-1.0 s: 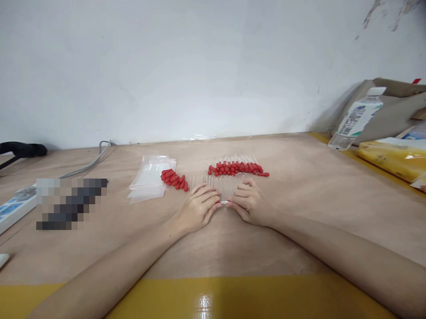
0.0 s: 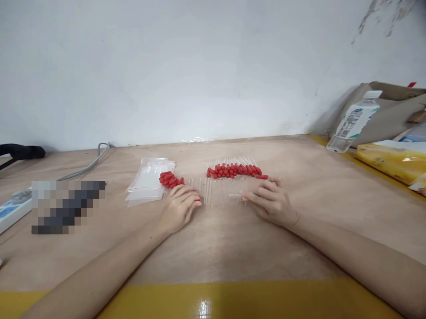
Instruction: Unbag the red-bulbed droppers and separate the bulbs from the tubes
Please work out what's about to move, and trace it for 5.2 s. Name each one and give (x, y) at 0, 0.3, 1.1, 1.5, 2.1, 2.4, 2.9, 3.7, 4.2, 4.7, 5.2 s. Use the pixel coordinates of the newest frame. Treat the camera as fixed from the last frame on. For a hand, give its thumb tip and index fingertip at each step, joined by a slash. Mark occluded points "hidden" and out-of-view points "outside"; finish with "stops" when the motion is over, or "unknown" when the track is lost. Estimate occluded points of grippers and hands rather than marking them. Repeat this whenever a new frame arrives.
red rubber bulb: (198, 203) (202, 200) (199, 192) (202, 191) (262, 179) stops
clear dropper tube: (237, 196) (223, 183) hidden hidden hidden hidden hidden hidden hidden hidden hidden
red rubber bulb: hidden hidden hidden hidden (209, 173) (209, 172) (209, 174) (199, 189) (201, 193) (213, 200) (214, 207)
clear dropper tube: hidden hidden hidden hidden hidden hidden hidden (207, 177) (215, 182) (224, 202) (222, 206)
left hand: (203, 203)/(204, 204) (210, 208)/(203, 206) (214, 214)/(202, 200) (221, 224)/(207, 183) (206, 179)/(202, 178) (213, 166)/(206, 172) (208, 168)/(205, 173) (195, 191)/(194, 192) (199, 195)/(197, 194) (209, 203)/(210, 200) (217, 210)/(220, 204)
right hand: (245, 198)/(240, 195) (235, 188)/(228, 186) (205, 202)/(206, 190) (203, 198)/(200, 183) (268, 182)/(268, 180) (265, 180)/(268, 180) (264, 183)/(268, 181) (261, 177)/(266, 179) (259, 182)/(260, 177) (229, 202)/(227, 199) (226, 209)/(226, 210)

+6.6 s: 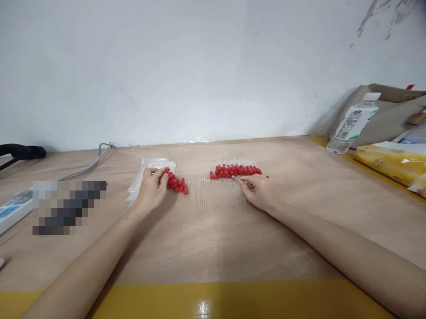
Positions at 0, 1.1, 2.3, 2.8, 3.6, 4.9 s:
red rubber bulb: (212, 175) (212, 175) (201, 188) (212, 203) (215, 211) (165, 170)
clear dropper tube: hidden hidden (217, 185) (222, 201) (225, 210) (240, 186)
left hand: (166, 174)/(171, 171) (190, 175)/(189, 176) (204, 187)/(208, 179) (215, 204)/(218, 196) (216, 213)/(222, 211) (162, 170)/(158, 167)
right hand: (243, 183)/(238, 181) (239, 196)/(239, 186) (243, 190)/(241, 174) (229, 203)/(224, 201) (231, 214)/(227, 212) (241, 195)/(241, 187)

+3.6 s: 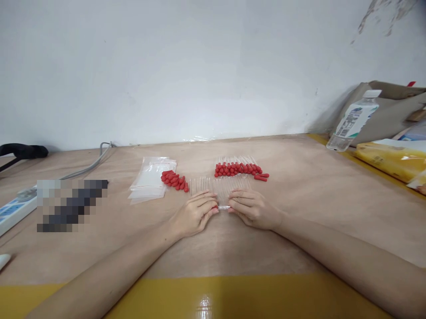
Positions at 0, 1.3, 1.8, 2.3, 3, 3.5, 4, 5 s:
red rubber bulb: (216, 208) (165, 168) (160, 173) hidden hidden hidden hidden hidden
clear dropper tube: (225, 207) (240, 183) hidden hidden hidden hidden hidden hidden
red rubber bulb: hidden hidden hidden hidden (218, 164) (211, 199) (218, 205) (173, 167)
clear dropper tube: hidden hidden hidden hidden (223, 156) (227, 197) (223, 205) (255, 176)
left hand: (217, 210)/(222, 208) (163, 168)/(159, 165) (158, 166)/(158, 166) (183, 168)/(183, 167) (218, 161)/(215, 168) (208, 203)/(206, 203) (219, 208)/(223, 202) (173, 171)/(177, 167)
right hand: (231, 210)/(227, 209) (241, 192)/(241, 185) (242, 195)/(241, 187) (244, 193)/(242, 183) (249, 185)/(246, 179) (232, 203)/(225, 187) (227, 206)/(222, 204) (260, 179)/(255, 174)

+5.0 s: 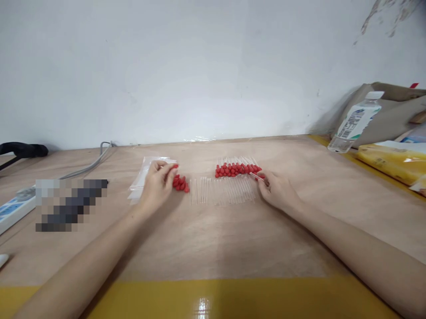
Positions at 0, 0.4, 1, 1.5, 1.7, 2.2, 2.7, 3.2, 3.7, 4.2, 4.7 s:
red rubber bulb: (174, 167) (162, 165) hidden hidden hidden hidden hidden hidden hidden hidden hidden
red rubber bulb: hidden hidden hidden hidden (218, 171) (206, 186) (214, 204) (219, 209) (219, 212) (210, 207) (156, 161)
clear dropper tube: hidden hidden hidden hidden hidden (223, 180) (225, 203) (224, 208) (226, 211) (238, 196) (256, 178)
left hand: (174, 171)/(177, 167) (165, 167)/(160, 163) (177, 162)/(175, 163) (222, 168)/(214, 172) (220, 168)/(215, 172) (205, 187)/(202, 189) (218, 209)/(220, 198) (220, 211)/(224, 205) (220, 215)/(223, 213) (212, 208)/(215, 206) (165, 160)/(165, 157)
right hand: (261, 181)/(256, 175) (258, 184)/(254, 183) (257, 182)/(254, 182) (265, 174)/(261, 177) (264, 175)/(260, 177) (248, 189)/(246, 173) (232, 203)/(227, 201) (228, 209)/(225, 209) (231, 214)/(230, 213) (247, 199)/(243, 196) (260, 183)/(256, 180)

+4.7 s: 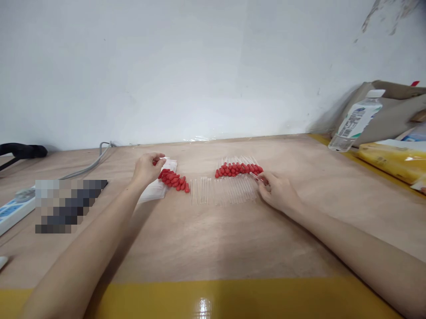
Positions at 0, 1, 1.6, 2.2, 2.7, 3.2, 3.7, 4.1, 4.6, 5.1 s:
red rubber bulb: hidden hidden hidden (220, 161) (215, 203) (221, 207) (220, 212) (217, 215) (206, 204) (181, 178)
clear dropper tube: hidden hidden hidden (225, 152) (230, 203) (226, 207) (227, 211) (227, 214) (250, 178) (253, 178)
left hand: (164, 160)/(165, 157) (210, 209)/(215, 182) (229, 185)/(222, 170) (218, 160)/(214, 167) (211, 206)/(207, 206) (222, 210)/(226, 205) (220, 213)/(224, 212) (217, 216)/(222, 217) (206, 206)/(209, 204) (182, 182)/(186, 177)
right hand: (261, 182)/(257, 179) (249, 210)/(241, 177) (252, 183)/(246, 175) (256, 178)/(253, 175) (235, 206)/(229, 197) (230, 211)/(224, 206) (231, 214)/(230, 214) (234, 217)/(231, 214) (257, 183)/(254, 180) (261, 184)/(255, 180)

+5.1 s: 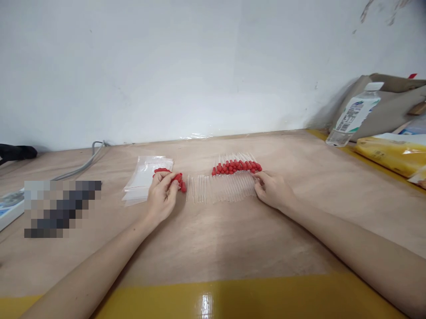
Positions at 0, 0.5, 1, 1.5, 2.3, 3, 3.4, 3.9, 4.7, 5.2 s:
red rubber bulb: (177, 177) (171, 172) (154, 164) (154, 174) hidden hidden hidden hidden hidden hidden
clear dropper tube: (252, 175) (248, 184) hidden hidden hidden hidden hidden hidden hidden hidden
red rubber bulb: hidden hidden hidden hidden hidden hidden hidden hidden (247, 191) (270, 163)
clear dropper tube: hidden hidden hidden hidden hidden hidden (228, 189) (221, 204) (205, 195) (191, 178)
left hand: (178, 181)/(183, 176) (172, 177)/(173, 170) (154, 168)/(150, 164) (163, 170)/(162, 171) (222, 168)/(220, 166) (221, 170)/(219, 171) (228, 202)/(228, 196) (219, 210)/(223, 204) (197, 198)/(203, 195) (186, 183)/(192, 182)
right hand: (259, 182)/(253, 177) (252, 183)/(256, 191) (257, 182)/(252, 182) (257, 181)/(252, 181) (258, 169)/(262, 175) (248, 174)/(247, 180) (230, 187)/(228, 187) (227, 206)/(222, 204) (249, 192)/(240, 189) (271, 164)/(271, 165)

